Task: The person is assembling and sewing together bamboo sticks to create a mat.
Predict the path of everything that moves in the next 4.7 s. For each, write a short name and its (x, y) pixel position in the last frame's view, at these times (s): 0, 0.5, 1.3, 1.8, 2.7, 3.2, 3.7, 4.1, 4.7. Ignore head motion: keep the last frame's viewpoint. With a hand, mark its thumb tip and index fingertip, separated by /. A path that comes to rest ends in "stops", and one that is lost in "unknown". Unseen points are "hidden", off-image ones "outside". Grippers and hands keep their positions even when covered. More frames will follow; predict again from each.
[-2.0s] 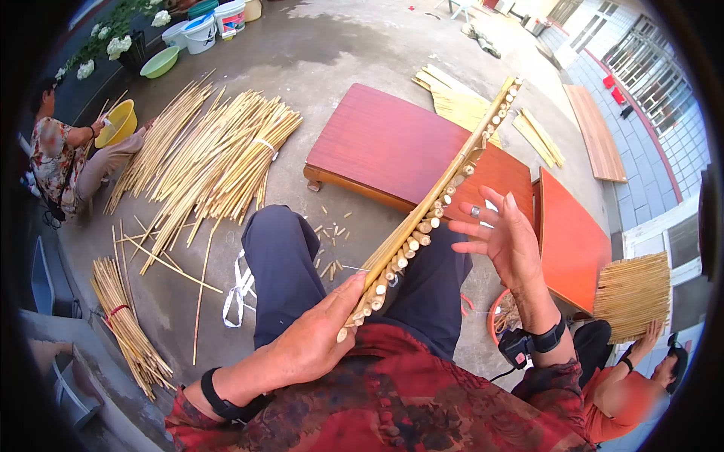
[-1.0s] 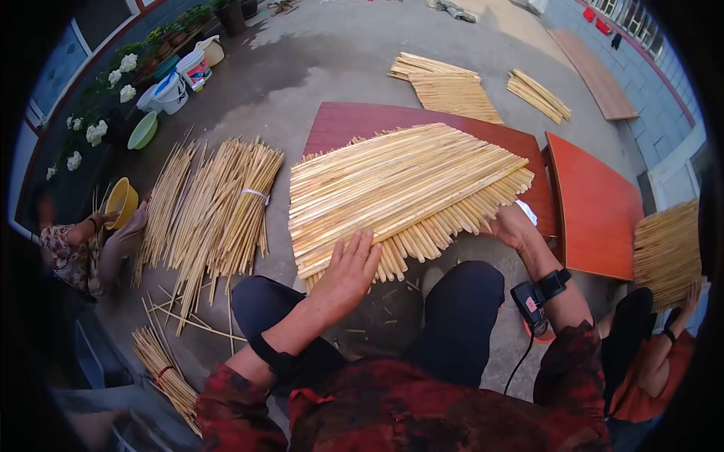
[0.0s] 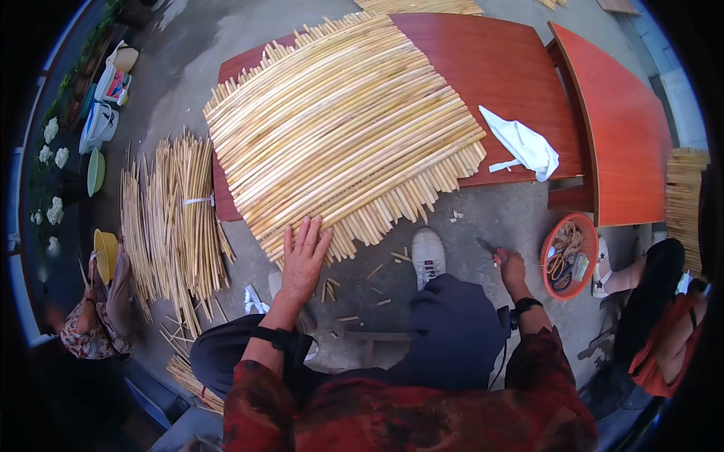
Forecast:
red-handled pliers: (493, 253) (493, 258) (436, 244) (370, 234) (357, 222) (353, 217) (348, 211) (352, 210) (339, 219)
left hand: (319, 253)/(328, 230) (321, 299)/(321, 282) (422, 291)/(424, 265) (378, 241)/(392, 233) (374, 231)/(386, 219) (376, 233)/(385, 217) (330, 259)/(341, 258) (312, 243)/(332, 238) (331, 238)/(340, 235)
right hand: (503, 262)/(507, 256) (504, 257)/(507, 254) (459, 245)/(456, 234) (392, 240)/(386, 226) (373, 223)/(371, 211) (373, 220)/(369, 208) (366, 205)/(361, 195) (373, 208)/(361, 194) (352, 224)/(348, 213)

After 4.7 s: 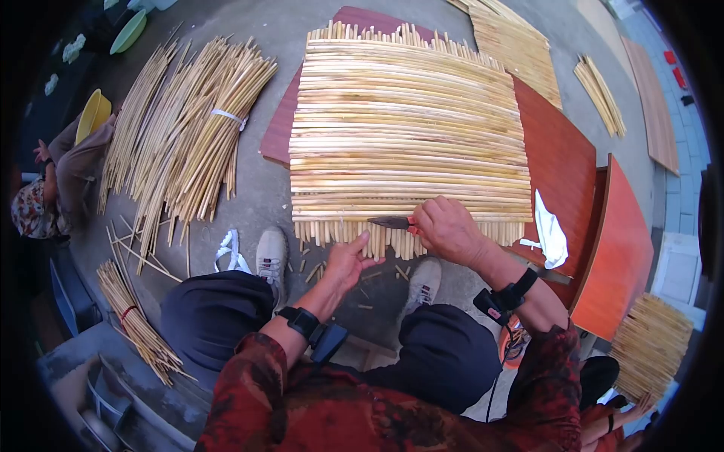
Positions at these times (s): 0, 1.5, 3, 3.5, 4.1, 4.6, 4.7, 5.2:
red-handled pliers: (405, 223) (463, 301) (448, 302) stops
needle with long white thread: hidden (370, 218) (367, 223) (490, 107) (394, 176) (382, 192) (382, 193) (376, 194)
left hand: (365, 230)/(371, 231) (364, 221)/(362, 220) (355, 242)/(355, 217) (370, 254)/(367, 218) (367, 244)/(369, 220) (358, 246)/(364, 226) (357, 248)/(364, 230) (360, 248)/(368, 226)
right hand: (413, 232)/(417, 222) (466, 309)/(472, 305) (369, 222)/(370, 234) (634, 33)/(584, 140) (392, 198)/(398, 196) (376, 200)/(385, 203) (377, 210)/(389, 209) (370, 203)/(371, 203)

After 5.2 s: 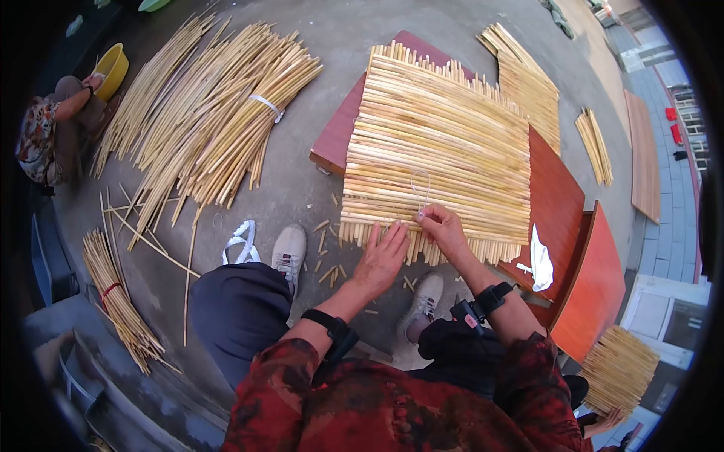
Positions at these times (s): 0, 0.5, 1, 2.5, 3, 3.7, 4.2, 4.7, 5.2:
bamboo stick mat: (437, 151) (437, 151) (437, 151) (432, 174) (418, 187) (419, 194) (419, 190) stops
needle with long white thread: (421, 211) (414, 220) (433, 214) (459, 278) (449, 294) (451, 317) stops
left hand: (398, 256)/(409, 237) (416, 254)/(420, 227) (403, 260)/(407, 244) (365, 292)/(372, 275) (352, 331)/(359, 311) (351, 340)/(363, 316) (348, 330)/(356, 313) (349, 338)/(358, 320) (354, 332)/(359, 316)
right hand: (415, 218)/(415, 218) (415, 227)/(416, 232) (455, 211)/(450, 213) (486, 309)/(477, 308) (458, 334)/(453, 327) (480, 350)/(467, 346) (481, 352)/(469, 348) (469, 352)/(456, 347) (469, 350)/(457, 347)

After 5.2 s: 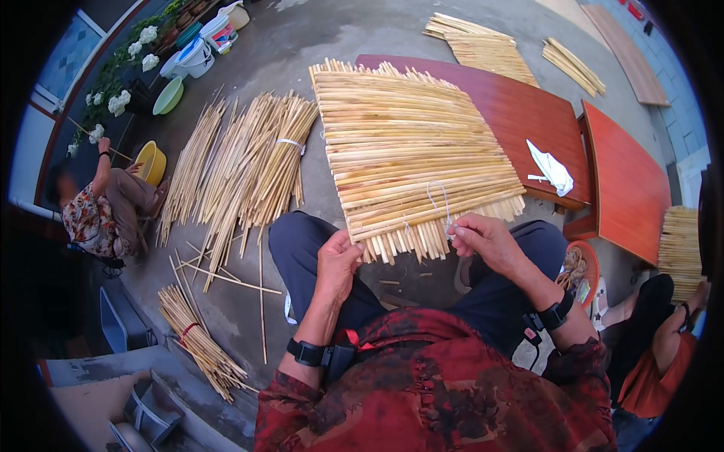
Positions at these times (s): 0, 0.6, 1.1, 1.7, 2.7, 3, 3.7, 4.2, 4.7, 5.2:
bamboo stick mat: (412, 156) (413, 153) (403, 152) (394, 145) (381, 150) (376, 149) (368, 150) (377, 153) (406, 157) (412, 164)
needle with long white thread: (448, 223) (444, 212) (439, 194) (439, 194) (439, 194) (439, 194) (439, 194) (432, 209) (474, 229) (501, 275)
left hand: (361, 244)/(363, 232) (351, 228)/(365, 222) (359, 232)/(370, 228) (359, 219)/(374, 228) (363, 232)/(375, 220) (368, 241)/(377, 218) (358, 245)/(364, 219) (346, 243)/(333, 219) (355, 239)/(354, 235) (347, 242)/(345, 238)
right hand: (458, 230)/(449, 234) (445, 228)/(438, 232) (385, 231)/(387, 220) (373, 228)/(377, 223) (376, 233)/(377, 225) (378, 230)/(377, 226) (376, 228)/(377, 225) (451, 209)/(443, 204) (497, 235)/(488, 228) (521, 273)/(512, 266)

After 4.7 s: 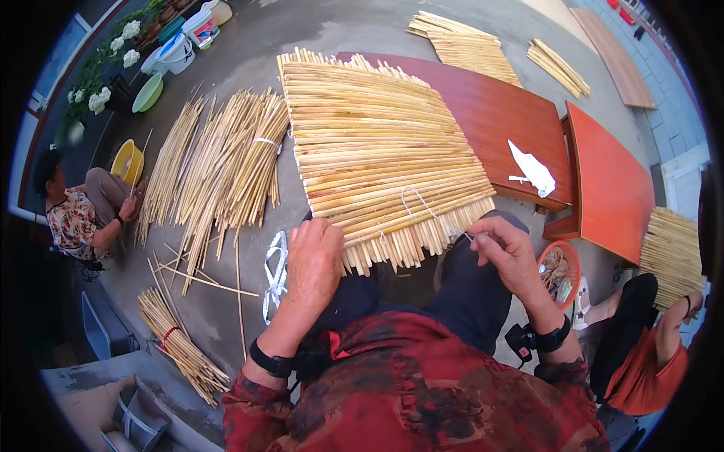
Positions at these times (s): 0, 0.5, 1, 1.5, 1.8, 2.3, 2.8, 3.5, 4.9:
bamboo stick mat: (382, 158) (381, 164) (406, 161) (399, 160) (403, 163) (415, 163) (418, 160) (433, 163) (437, 158)
needle with long white thread: (455, 231) (486, 278) (525, 283) (517, 292) (485, 295) stops
left hand: (331, 245)/(330, 241) (323, 249)/(320, 245) (376, 246)/(375, 237) (366, 238)/(366, 235) (371, 245)/(375, 235) (376, 256)/(386, 248) (389, 252)/(400, 247) (417, 251)/(429, 243) (423, 243)/(439, 235)
right hand: (480, 237)/(470, 229) (506, 274)/(495, 268) (520, 289)/(512, 282) (519, 283)/(513, 278) (492, 289)/(486, 287) (491, 278)/(489, 277) (509, 263)/(509, 263) (531, 290)/(527, 288) (551, 261)/(550, 261)

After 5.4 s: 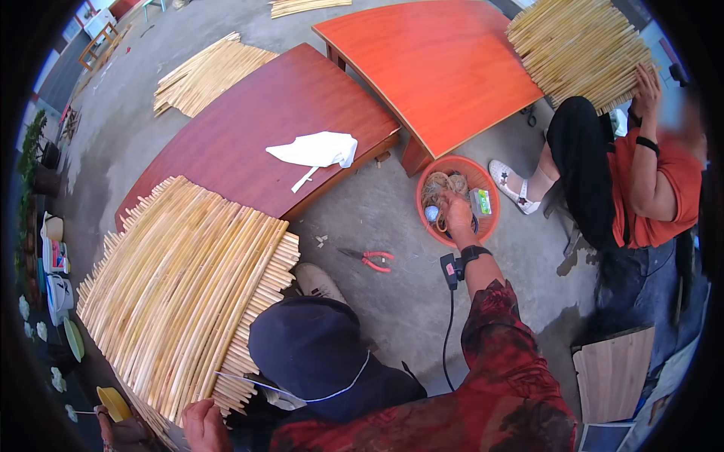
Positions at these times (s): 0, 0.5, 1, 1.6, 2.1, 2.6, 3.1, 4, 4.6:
bamboo stick mat: (187, 294) (195, 283) (170, 329) (137, 400) (137, 400) (137, 400) (134, 393) (134, 393) (143, 394)
needle with short thread: hidden (448, 190) (478, 254) outside outside outside outside outside outside
left hand: (216, 420)/(216, 410) (212, 402)/(212, 389) (223, 429)/(219, 426) outside outside outside (216, 444)/(209, 441) (211, 438)/(203, 436) outside
right hand: (444, 204)/(443, 194) (443, 191)/(444, 189) (483, 256)/(479, 253) outside outside (212, 413)/(204, 407) (200, 426)/(193, 422) (195, 424)/(192, 420) outside

